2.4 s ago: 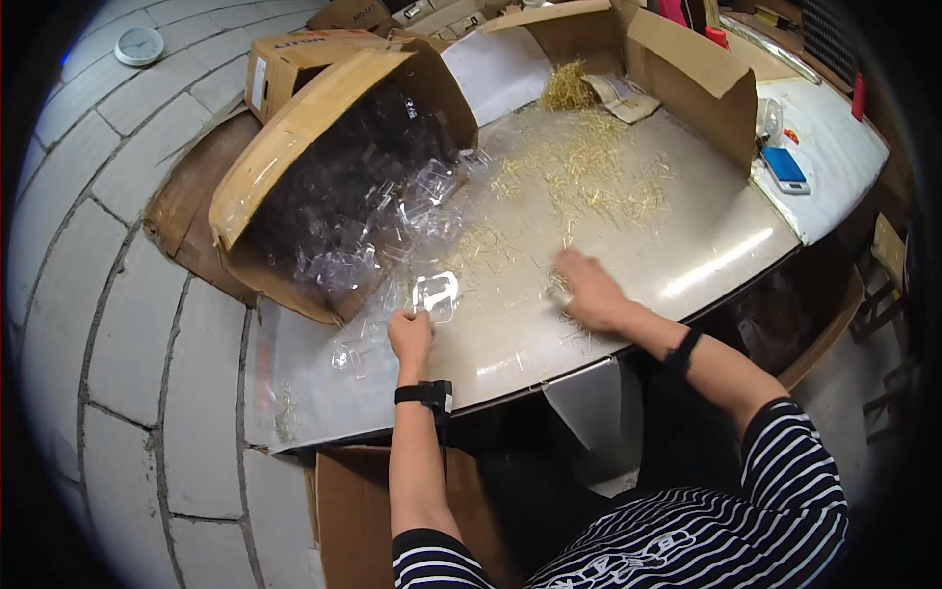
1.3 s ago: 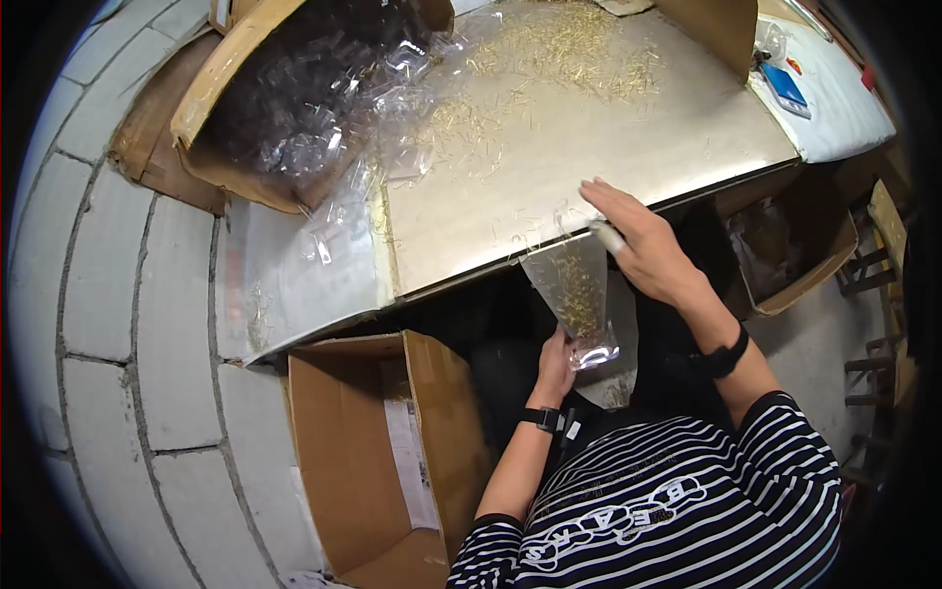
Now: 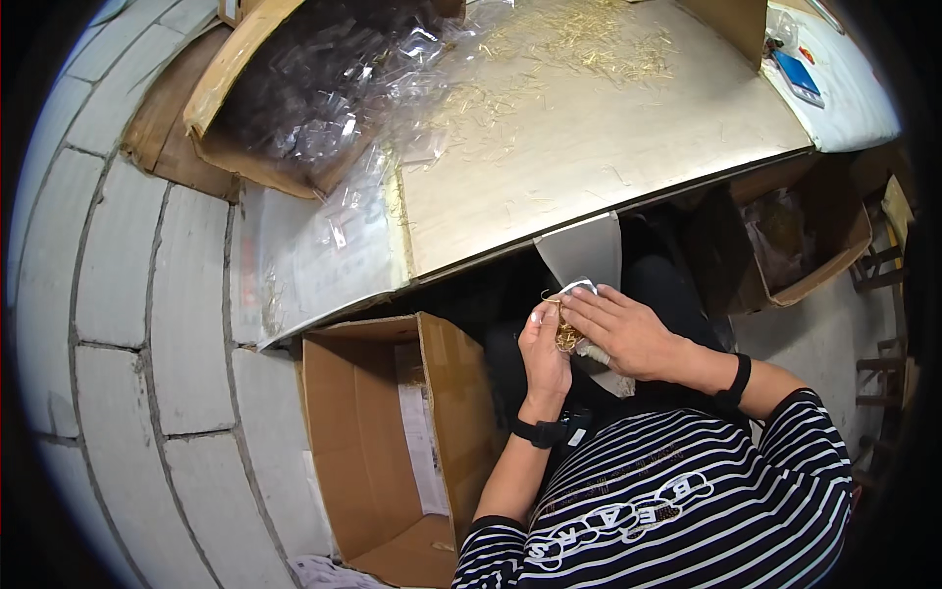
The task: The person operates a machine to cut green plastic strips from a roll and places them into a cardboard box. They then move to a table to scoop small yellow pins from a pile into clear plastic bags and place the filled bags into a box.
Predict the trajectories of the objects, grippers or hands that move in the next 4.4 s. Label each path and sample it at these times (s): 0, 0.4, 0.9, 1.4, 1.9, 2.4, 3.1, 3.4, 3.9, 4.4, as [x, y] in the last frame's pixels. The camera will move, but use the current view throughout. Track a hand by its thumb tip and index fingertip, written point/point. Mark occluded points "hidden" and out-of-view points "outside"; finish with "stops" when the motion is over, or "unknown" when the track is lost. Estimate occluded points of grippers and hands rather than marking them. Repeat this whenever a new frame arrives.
clear plastic pin case: [574, 321] [578, 329] [589, 325] [569, 320] [567, 333] [560, 322] [559, 332] [555, 327] [554, 324] [567, 343]
bunch of gold pins: [568, 333] [577, 331] [589, 328] [565, 336] [564, 338] [559, 324] [556, 329] [555, 327] [554, 324] [570, 348]
left hand: [550, 310]/[561, 300] [551, 312]/[568, 300] [568, 314]/[578, 303] [542, 308]/[560, 295] [542, 315]/[561, 301] [563, 341]/[547, 306] [572, 336]/[558, 308] [566, 338]/[553, 311] [553, 335]/[546, 311] [568, 329]/[568, 316]
right hand: [591, 346]/[571, 314] [588, 307]/[578, 291] [601, 279]/[590, 272] [586, 352]/[564, 322] [591, 331]/[566, 311] [593, 316]/[577, 280] [586, 335]/[567, 312] [590, 332]/[577, 313] [585, 330]/[570, 287] [570, 323]/[554, 296]

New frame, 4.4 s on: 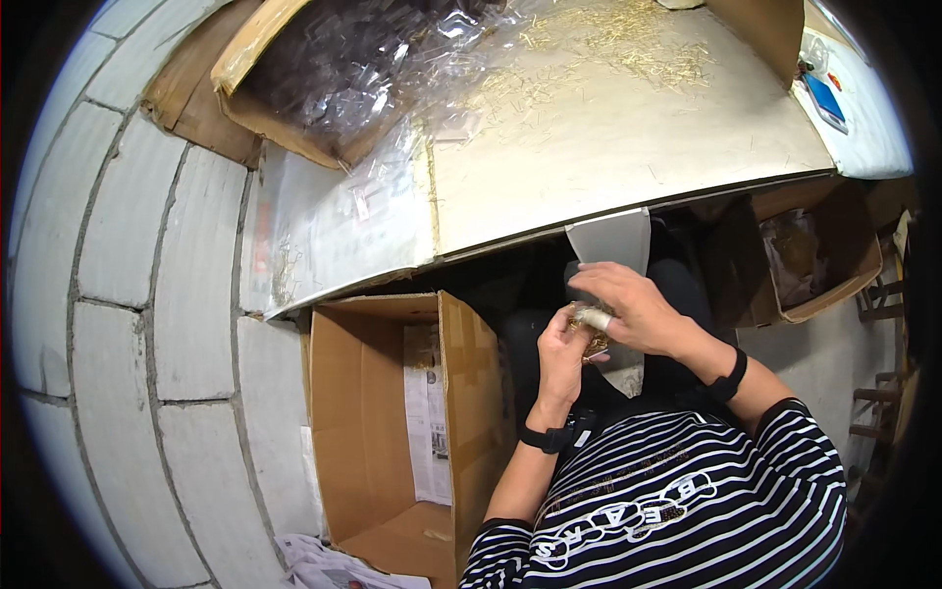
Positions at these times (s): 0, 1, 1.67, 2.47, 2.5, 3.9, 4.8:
clear plastic pin case: [589, 333] [589, 322] [589, 317] [594, 300] [594, 303] [592, 318] [523, 315]
bunch of gold pins: [592, 339] [587, 325] [588, 320] [594, 303] [594, 306] [591, 321] [522, 319]
left hand: [591, 320]/[590, 307] [560, 311]/[576, 305] [563, 309]/[577, 296] [568, 317]/[576, 298] [566, 316]/[578, 300] [559, 308]/[576, 297] [478, 314]/[509, 298]
right hand: [594, 313]/[581, 284] [621, 276]/[613, 274] [614, 303]/[613, 298] [615, 279]/[605, 275] [615, 279]/[605, 277] [620, 306]/[607, 288] [631, 268]/[627, 224]

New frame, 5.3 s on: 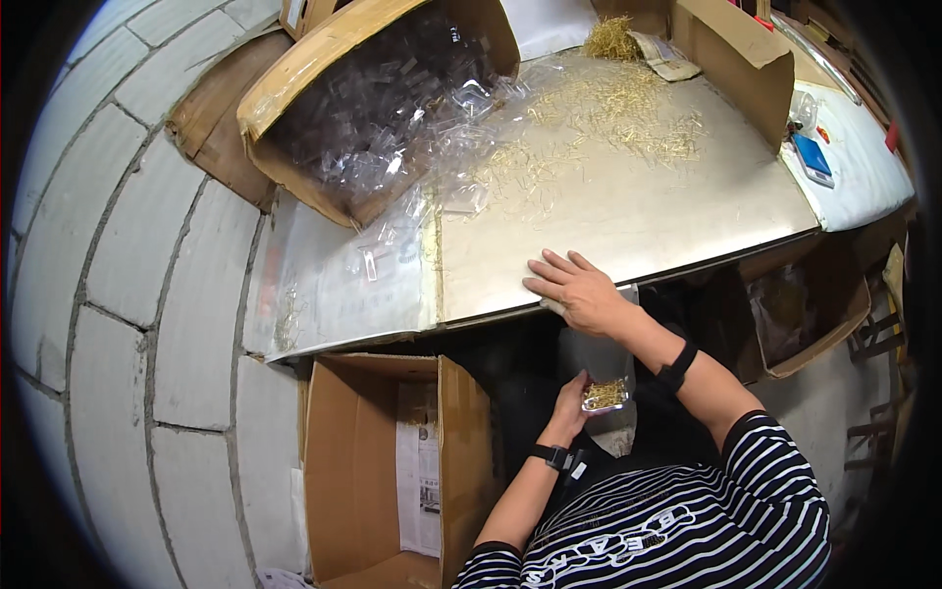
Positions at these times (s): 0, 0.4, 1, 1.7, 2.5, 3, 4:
clear plastic pin case: [603, 395] [612, 393] [607, 405] [498, 382] [489, 456] [423, 431] hidden
clear plastic pin case: [378, 262] [378, 262] [378, 262] [378, 262] [378, 262] [378, 262] [411, 272]
bunch of gold pins: [603, 395] [612, 393] [607, 406] [497, 386] [491, 457] hidden hidden
left hand: [582, 372]/[601, 373] [591, 371]/[609, 369] [587, 379]/[609, 383] [461, 372]/[486, 363] [476, 461]/[479, 457] [430, 444]/[434, 444] [395, 251]/[402, 246]
right hand: [547, 302]/[530, 279] [585, 292]/[572, 263] [663, 369]/[655, 353] [554, 410]/[524, 379] [623, 356]/[600, 319] [541, 317]/[515, 300] [502, 196]/[495, 168]

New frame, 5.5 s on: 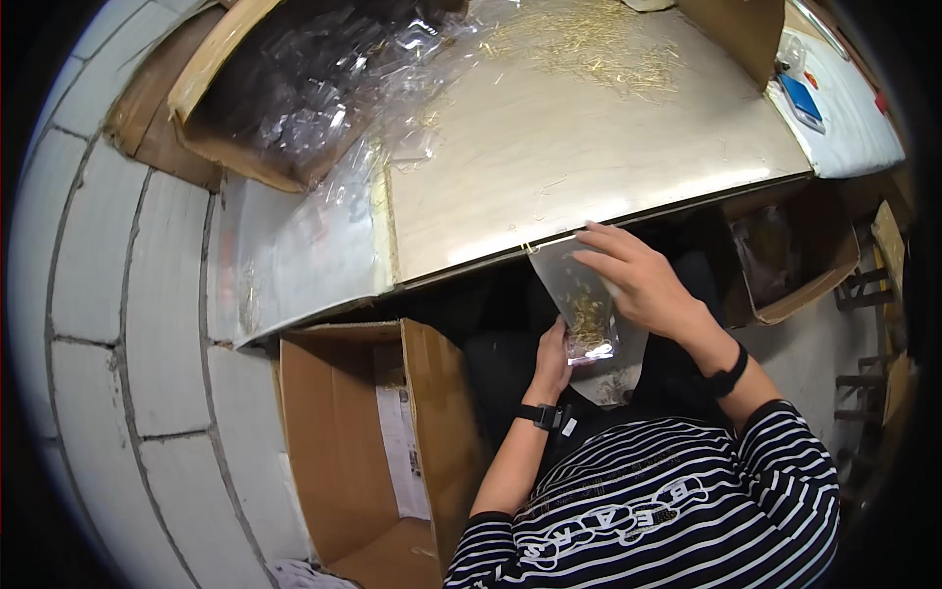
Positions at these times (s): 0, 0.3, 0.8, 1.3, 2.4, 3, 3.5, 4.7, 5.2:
clear plastic pin case: [590, 346] [592, 347] [580, 351] [581, 346] [581, 366] [588, 353] [587, 353] [565, 350] [530, 370]
bunch of gold pins: [586, 312] [594, 344] [585, 344] [580, 344] [584, 371] [594, 359] [592, 360] [580, 358] [533, 370]
left hand: [561, 316]/[581, 313] [565, 325]/[584, 323] [558, 329]/[571, 325] [557, 326]/[570, 322] [555, 336]/[580, 341] [555, 326]/[584, 328] [561, 334]/[578, 327] [541, 334]/[552, 325] [511, 370]/[518, 357]
right hand: [612, 274]/[585, 252] [687, 257]/[681, 234] [611, 133]/[616, 102] [518, 197]/[517, 165] [595, 361]/[574, 340] [602, 324]/[591, 299] [587, 330]/[581, 324] [572, 337]/[569, 318] [607, 126]/[599, 116]

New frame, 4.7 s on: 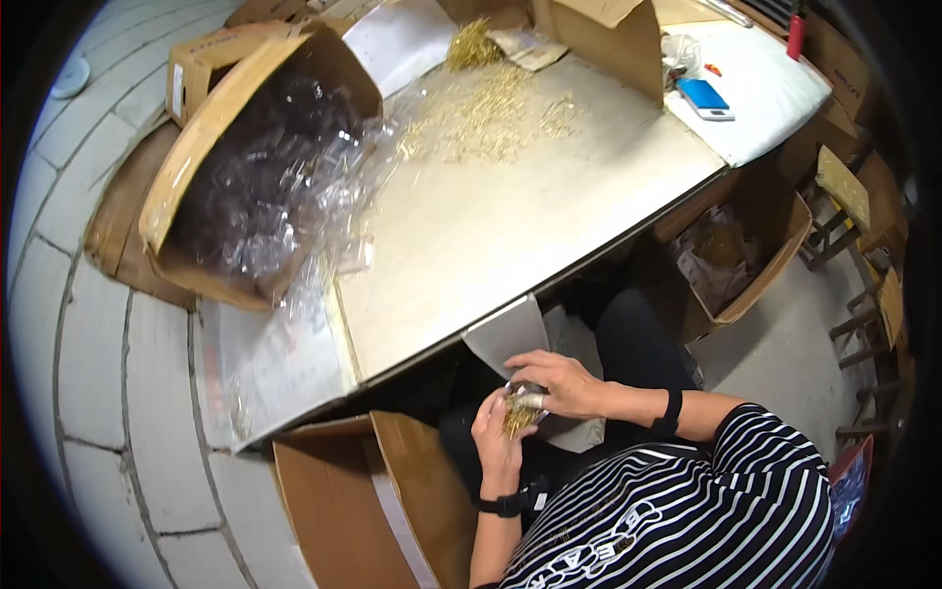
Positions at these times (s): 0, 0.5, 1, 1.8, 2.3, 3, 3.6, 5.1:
clear plastic pin case: [523, 409] [501, 432] [508, 431] [556, 390] [542, 417] [524, 412] [446, 427] [383, 453]
bunch of gold pins: [518, 417] [499, 439] [506, 434] [555, 392] [541, 420] [524, 415] [446, 429] [383, 457]
left hand: [499, 400]/[508, 389] [482, 436]/[488, 423] [513, 442]/[500, 421] [529, 374]/[548, 369] [527, 405]/[537, 398] [503, 401]/[512, 393] [411, 418]/[436, 405] [350, 459]/[366, 441]
right hand: [525, 397]/[517, 381] [523, 196]/[516, 187] [497, 234]/[494, 201] [564, 377]/[533, 360] [570, 389]/[556, 377] [531, 385]/[521, 377] [466, 417]/[440, 396] [395, 440]/[393, 420]

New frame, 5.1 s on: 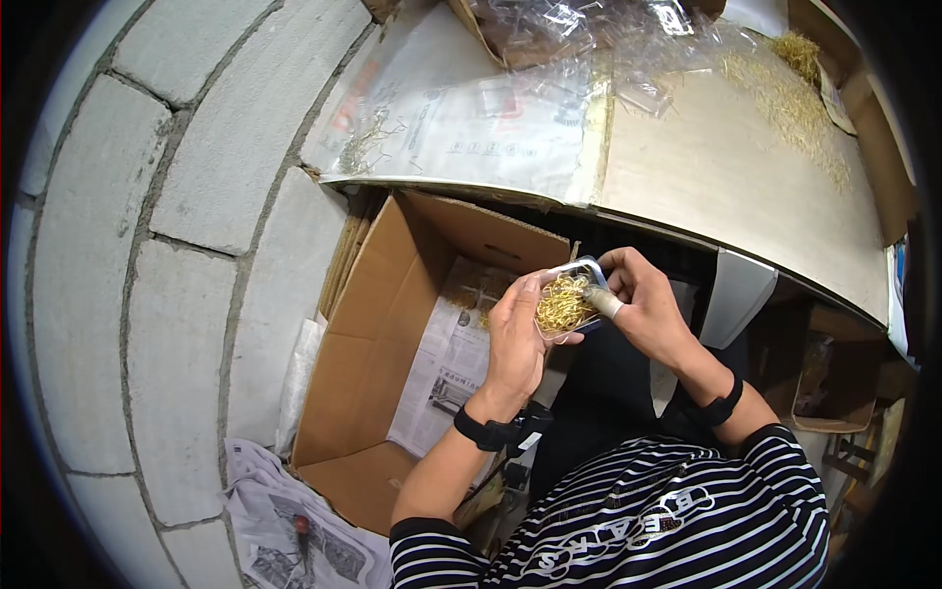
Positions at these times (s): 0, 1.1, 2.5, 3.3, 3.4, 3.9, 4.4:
clear plastic pin case: [568, 299] [536, 293] hidden hidden hidden hidden hidden
clear plastic pin case: [643, 94] [643, 94] [643, 94] [647, 96] [650, 97] [686, 146] [667, 148]
bunch of gold pins: [564, 303] [535, 295] hidden hidden hidden hidden hidden
bunch of gold pins: hidden hidden [801, 127] [743, 166] [755, 168] [765, 174] [765, 174]
left hand: [530, 281]/[558, 273] [494, 263]/[532, 259] [440, 327]/[440, 322] [659, 109]/[625, 77] [658, 112]/[624, 78] [680, 172]/[660, 116] [639, 154]/[622, 116]
right hand: [592, 294]/[601, 272] [573, 321]/[560, 271] [797, 135]/[807, 124] [770, 210]/[766, 181] [785, 191]/[783, 166] [690, 135]/[689, 149] [685, 137]/[685, 148]

